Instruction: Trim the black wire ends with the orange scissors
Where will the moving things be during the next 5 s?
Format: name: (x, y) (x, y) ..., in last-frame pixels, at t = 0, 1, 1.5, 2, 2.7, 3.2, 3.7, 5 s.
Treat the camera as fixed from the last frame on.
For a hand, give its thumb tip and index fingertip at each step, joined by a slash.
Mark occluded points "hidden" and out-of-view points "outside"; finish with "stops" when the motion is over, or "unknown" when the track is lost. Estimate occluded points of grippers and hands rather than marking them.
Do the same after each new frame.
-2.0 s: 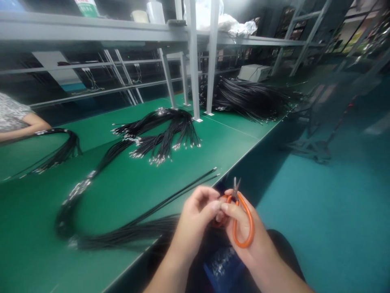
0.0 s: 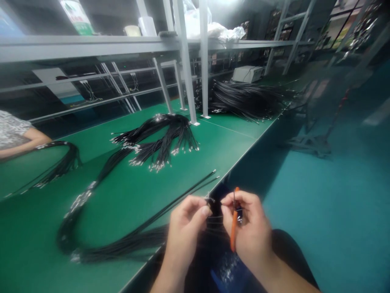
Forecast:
orange-handled scissors: (235, 218) (238, 236) (239, 241) (242, 238) (260, 211) (249, 200) (252, 216) (235, 216)
black wire with metal tip: (135, 232) (135, 232) (135, 232) (135, 232) (135, 232) (135, 238) (122, 257) (134, 241)
left hand: (210, 206)/(208, 211) (213, 206)/(214, 204) (213, 207)/(215, 207) (219, 208)/(225, 208) (213, 185)/(215, 189) (215, 193)/(214, 191) (224, 216)/(228, 215) (220, 206)/(217, 210)
right hand: (221, 211)/(228, 201) (216, 219)/(218, 222) (212, 227)/(218, 225) (224, 231)/(228, 224) (241, 196)/(246, 188) (230, 194)/(232, 186) (231, 217)/(238, 198) (218, 205)/(228, 195)

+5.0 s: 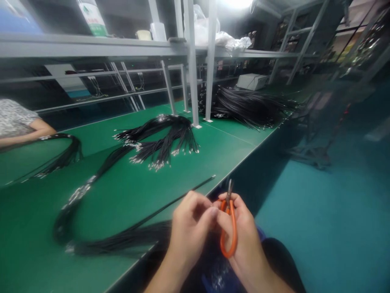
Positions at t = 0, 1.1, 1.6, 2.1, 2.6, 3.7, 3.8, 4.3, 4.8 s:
orange-handled scissors: (229, 220) (231, 218) (230, 216) (229, 216) (227, 214) (243, 210) (242, 211) (245, 220) (227, 219)
black wire with metal tip: (129, 237) (123, 238) (119, 240) (118, 240) (117, 241) (138, 235) (137, 235) (132, 235) (127, 238)
left hand: (215, 209)/(212, 212) (207, 202)/(207, 207) (205, 201)/(206, 200) (199, 203)/(204, 199) (192, 204)/(200, 204) (221, 210)/(218, 215) (221, 210)/(219, 216) (216, 210)/(212, 218) (206, 209)/(212, 201)
right hand: (213, 207)/(224, 199) (215, 209)/(221, 201) (215, 208)/(219, 200) (214, 208)/(219, 198) (214, 205)/(219, 197) (228, 197)/(237, 189) (226, 197)/(236, 191) (225, 203)/(235, 195) (219, 214)/(219, 205)

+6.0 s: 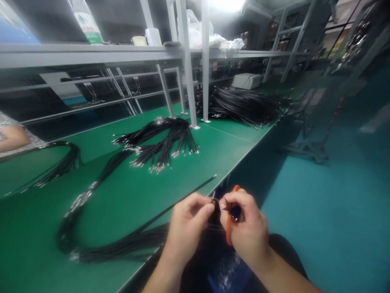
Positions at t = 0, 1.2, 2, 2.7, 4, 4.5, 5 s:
orange-handled scissors: (231, 215) (233, 235) (239, 237) (235, 239) (241, 214) (237, 214) (243, 227)
black wire with metal tip: (129, 239) (131, 238) (135, 235) (135, 234) (138, 233) (137, 234) (133, 236)
left hand: (214, 206)/(214, 211) (209, 204)/(211, 206) (213, 202)/(214, 204) (213, 202)/(216, 203) (218, 206)/(219, 213) (215, 206)/(214, 213) (207, 203)/(207, 213)
right hand: (224, 206)/(226, 202) (212, 216)/(213, 219) (221, 221)/(219, 226) (217, 225)/(222, 226) (223, 200)/(229, 193) (220, 204)/(227, 193) (228, 232)/(219, 226)

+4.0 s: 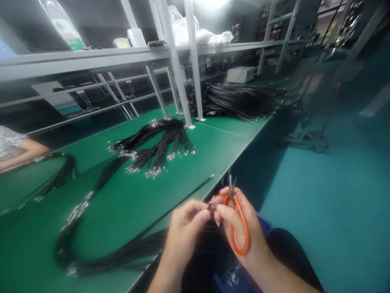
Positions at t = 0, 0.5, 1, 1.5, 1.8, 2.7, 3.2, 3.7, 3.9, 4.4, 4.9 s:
orange-handled scissors: (236, 217) (231, 218) (238, 232) (233, 231) (249, 213) (243, 211) (242, 207) (240, 207) (236, 209) (232, 212) (232, 213)
left hand: (211, 210)/(213, 217) (209, 211)/(209, 218) (201, 209)/(201, 218) (202, 209)/(202, 216) (227, 226)/(231, 230) (219, 207)/(222, 210) (217, 206)/(220, 213) (219, 212)/(222, 217) (216, 209)/(219, 210) (211, 200)/(213, 207) (212, 201)/(211, 206)
right hand: (217, 204)/(223, 195) (213, 209)/(221, 195) (221, 239)/(213, 232) (213, 241)/(213, 232) (225, 207)/(230, 198) (225, 205)/(233, 192) (229, 198)/(237, 188) (226, 197)/(231, 190) (223, 198)/(228, 192) (217, 204)/(222, 196) (218, 204)/(224, 196)

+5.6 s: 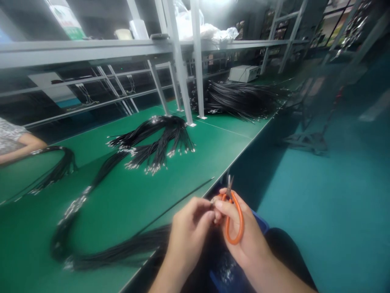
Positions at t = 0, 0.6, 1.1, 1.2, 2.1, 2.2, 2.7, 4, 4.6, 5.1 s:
orange-handled scissors: (232, 212) (235, 213) (221, 211) (223, 212) (230, 237) (231, 237) (235, 244) (233, 222) (241, 219) (246, 228)
left hand: (209, 210)/(212, 209) (211, 209)/(208, 214) (210, 209)/(209, 215) (208, 207)/(205, 213) (212, 209)/(210, 210) (212, 209)/(210, 210) (210, 207)/(209, 208) (216, 215)/(215, 225) (216, 214)/(217, 222) (210, 210)/(209, 217)
right hand: (217, 202)/(222, 195) (217, 201)/(226, 192) (218, 211)/(212, 201) (221, 211)/(217, 201) (208, 224)/(211, 223) (207, 224)/(211, 223) (211, 237)/(217, 232) (216, 205)/(226, 198) (224, 204)/(230, 196) (223, 216)/(227, 203)

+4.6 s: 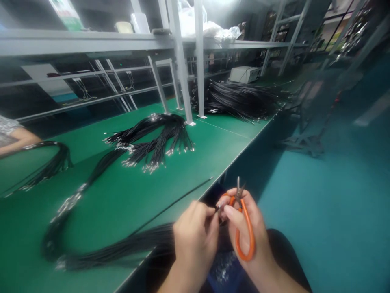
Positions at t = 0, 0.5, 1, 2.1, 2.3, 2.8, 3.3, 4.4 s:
orange-handled scissors: (241, 220) (245, 229) (242, 229) (260, 213) (263, 209) (257, 213) (240, 218) (230, 223)
black wire with metal tip: (129, 236) (129, 236) (129, 236) (129, 236) (132, 233) (128, 242) (123, 246) (119, 246)
left hand: (215, 214)/(216, 222) (209, 210)/(208, 217) (210, 212)/(205, 219) (216, 207)/(219, 208) (209, 183)/(209, 182) (217, 200)/(215, 203) (218, 219)/(214, 226) (211, 212)/(210, 218)
right hand: (224, 204)/(230, 196) (223, 216)/(227, 203) (232, 236)/(219, 230) (237, 204)/(240, 196) (239, 199)/(242, 190) (235, 201)/(240, 192) (220, 205)/(230, 193) (211, 212)/(219, 201)

